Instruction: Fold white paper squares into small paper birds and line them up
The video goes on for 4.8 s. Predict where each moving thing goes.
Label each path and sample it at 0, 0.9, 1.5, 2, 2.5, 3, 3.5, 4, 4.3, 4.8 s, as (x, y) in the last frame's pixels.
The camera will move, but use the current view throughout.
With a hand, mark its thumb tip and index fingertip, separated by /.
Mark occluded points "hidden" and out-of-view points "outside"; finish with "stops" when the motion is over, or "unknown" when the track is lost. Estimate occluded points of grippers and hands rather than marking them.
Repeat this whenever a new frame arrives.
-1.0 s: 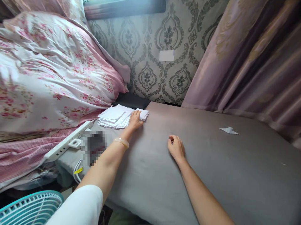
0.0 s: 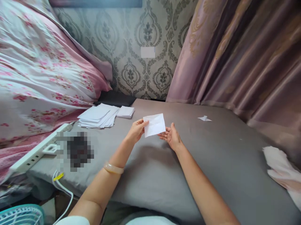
white paper square: (154, 124) (159, 140) (160, 138) (160, 137) (161, 137) (160, 138) (162, 139) (164, 140) (159, 133) (157, 135)
left hand: (150, 121)/(150, 122) (152, 136)/(151, 131) (153, 142)/(153, 141) (152, 140)/(151, 142) (150, 140)/(154, 138) (151, 144)/(155, 147) (155, 143)/(155, 142) (160, 143)/(160, 141) (155, 131)/(155, 132) (155, 132)/(153, 134)
right hand: (172, 123)/(160, 129) (169, 145)/(165, 140) (168, 141)/(167, 142) (167, 140)/(170, 143) (170, 141)/(168, 141) (163, 146)/(159, 144) (171, 145)/(166, 147) (175, 138)/(170, 135) (175, 136)/(172, 133) (164, 134)/(161, 136)

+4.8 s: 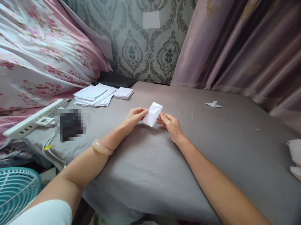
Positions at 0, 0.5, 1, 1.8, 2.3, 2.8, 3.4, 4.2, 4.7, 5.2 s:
white paper square: (153, 114) (160, 119) (163, 121) (160, 123) (159, 124) (159, 123) (160, 124) (157, 120) stops
left hand: (150, 112)/(149, 114) (151, 117)/(153, 112) (150, 126)/(158, 123) (156, 124)/(154, 128) (156, 126)/(153, 128) (155, 127)/(159, 127) (157, 128)/(156, 128) (154, 125)/(154, 125) (152, 123)/(152, 125) (152, 123)/(150, 125)
right hand: (161, 114)/(158, 117) (169, 120)/(162, 120) (166, 129)/(161, 128) (163, 125)/(165, 129) (162, 126)/(165, 129) (165, 127)/(157, 123) (165, 126)/(160, 122) (163, 125)/(159, 124) (162, 123)/(161, 127) (161, 124)/(163, 128)

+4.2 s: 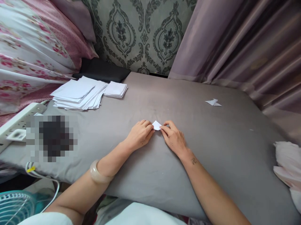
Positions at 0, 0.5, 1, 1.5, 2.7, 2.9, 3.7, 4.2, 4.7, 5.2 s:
white paper square: (157, 126) (156, 127) (156, 127) (155, 128) (157, 128) (158, 129) (166, 127) (165, 125) (165, 127) (171, 131)
left hand: (153, 131)/(153, 131) (151, 128)/(151, 129) (150, 128)/(149, 130) (149, 128)/(150, 129) (153, 132)/(153, 125) (154, 129)/(155, 129) (164, 127)/(162, 124) (161, 124)/(160, 122) (162, 123)/(160, 123) (167, 136)/(166, 131)
right hand: (162, 131)/(159, 129) (161, 129)/(161, 132) (161, 129)/(163, 133) (162, 131)/(157, 130) (169, 132)/(166, 135) (172, 127)/(169, 128) (165, 129)/(167, 122) (168, 126)/(166, 129) (164, 129)/(168, 135) (179, 122)/(180, 131)

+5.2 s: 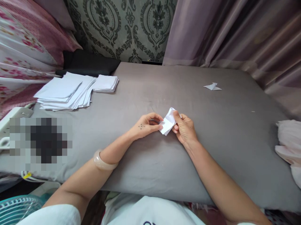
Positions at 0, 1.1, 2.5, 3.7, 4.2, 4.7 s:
white paper square: (168, 121) (155, 116) (153, 112) stops
left hand: (164, 127)/(163, 122) (153, 113)/(151, 111) (154, 122)/(157, 122) (153, 119)/(152, 121) stops
right hand: (175, 111)/(178, 121) (165, 119)/(171, 110) (162, 124)/(159, 120) (163, 121)/(163, 123) (163, 120)/(164, 122) (163, 121)/(166, 122)

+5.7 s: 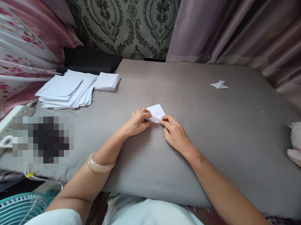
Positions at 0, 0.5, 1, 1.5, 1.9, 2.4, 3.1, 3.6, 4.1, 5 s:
white paper square: (156, 113) (157, 113) (158, 113) (159, 112) (158, 112) (159, 112) (160, 113) (159, 113) (158, 105) (157, 111)
left hand: (150, 122)/(154, 122) (155, 119)/(154, 121) (153, 117)/(155, 106) (156, 120)/(159, 122) (156, 121)/(158, 125) (156, 122)/(158, 125) (153, 124)/(165, 122) (151, 124)/(158, 127) (152, 114)/(155, 102) (160, 119)/(158, 122)
right hand: (167, 126)/(156, 124) (167, 127)/(157, 123) (167, 127)/(157, 124) (168, 126)/(159, 124) (166, 121)/(164, 114) (172, 121)/(165, 121) (179, 120)/(171, 119) (171, 118)/(169, 118) (170, 117)/(166, 118) (168, 122)/(167, 124)

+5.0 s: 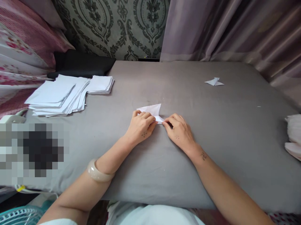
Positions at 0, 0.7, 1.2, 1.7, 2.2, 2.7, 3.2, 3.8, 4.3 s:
left hand: (156, 121)/(154, 123) (156, 120)/(154, 121) (149, 124)/(150, 121) (153, 119)/(151, 114) (154, 125)/(158, 125) (152, 126)/(161, 125) (153, 124)/(158, 124) (149, 119)/(153, 121) (156, 126)/(154, 128)
right hand: (164, 123)/(164, 125) (172, 122)/(168, 121) (166, 128)/(157, 125) (166, 129)/(156, 126) (170, 129)/(161, 127) (175, 129)/(166, 130) (164, 122)/(164, 119) (169, 122)/(161, 120) (170, 126)/(164, 126)

